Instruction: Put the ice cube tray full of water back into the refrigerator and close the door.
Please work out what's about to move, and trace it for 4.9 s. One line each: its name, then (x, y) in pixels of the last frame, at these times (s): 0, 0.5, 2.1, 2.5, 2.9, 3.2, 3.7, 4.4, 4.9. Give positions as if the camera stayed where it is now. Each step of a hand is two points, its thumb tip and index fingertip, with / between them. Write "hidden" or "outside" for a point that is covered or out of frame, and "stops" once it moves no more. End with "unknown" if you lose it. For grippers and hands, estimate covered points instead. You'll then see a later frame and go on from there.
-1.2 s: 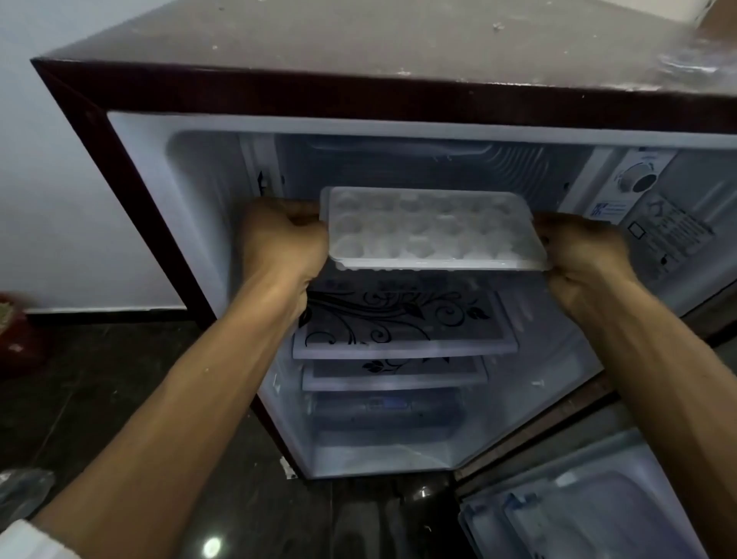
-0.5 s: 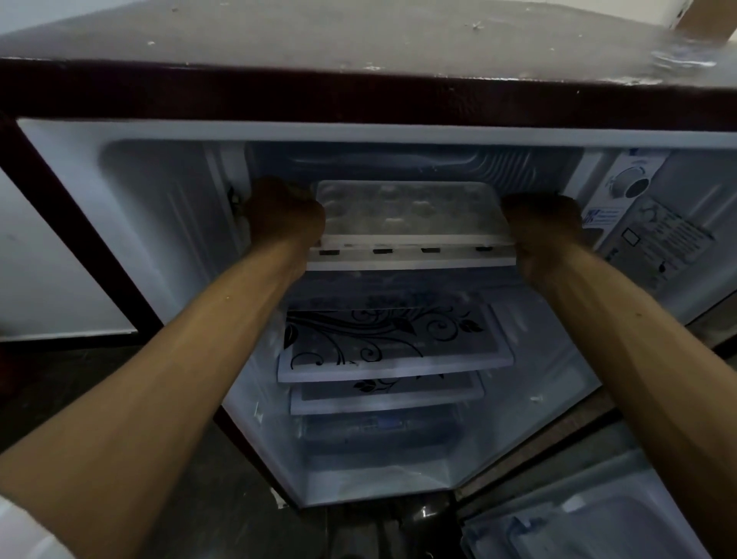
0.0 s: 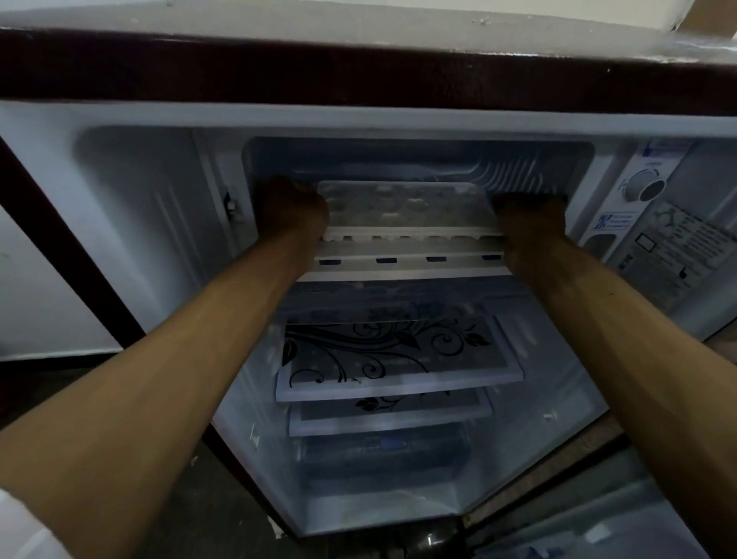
translucent white ice cube tray: (409, 210) (400, 200) (384, 195) stops
maroon refrigerator door: (610, 524) (610, 524) (610, 524) (610, 524) (610, 524) (610, 524) outside outside outside
left hand: (302, 187)/(315, 193) (305, 177)/(311, 170) unknown
right hand: (499, 200)/(500, 200) (491, 185)/(491, 188) outside unknown

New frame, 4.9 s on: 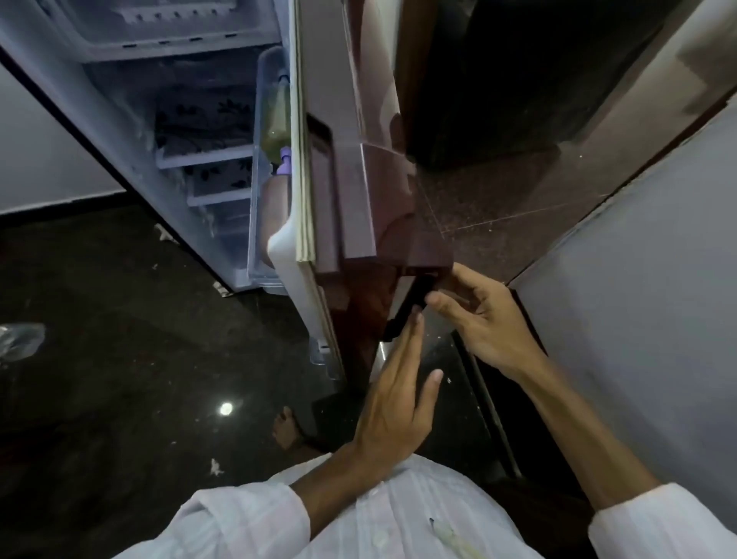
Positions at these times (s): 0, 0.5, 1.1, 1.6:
maroon refrigerator door: (340, 190) (253, 173) (208, 121) (199, 104)
left hand: (436, 366)/(416, 312) (283, 322)/(271, 296) (131, 266)/(137, 254) (70, 207)/(80, 199)
right hand: (428, 295)/(420, 265) (282, 284)/(269, 272) (126, 243)/(108, 237) (58, 179)/(43, 178)

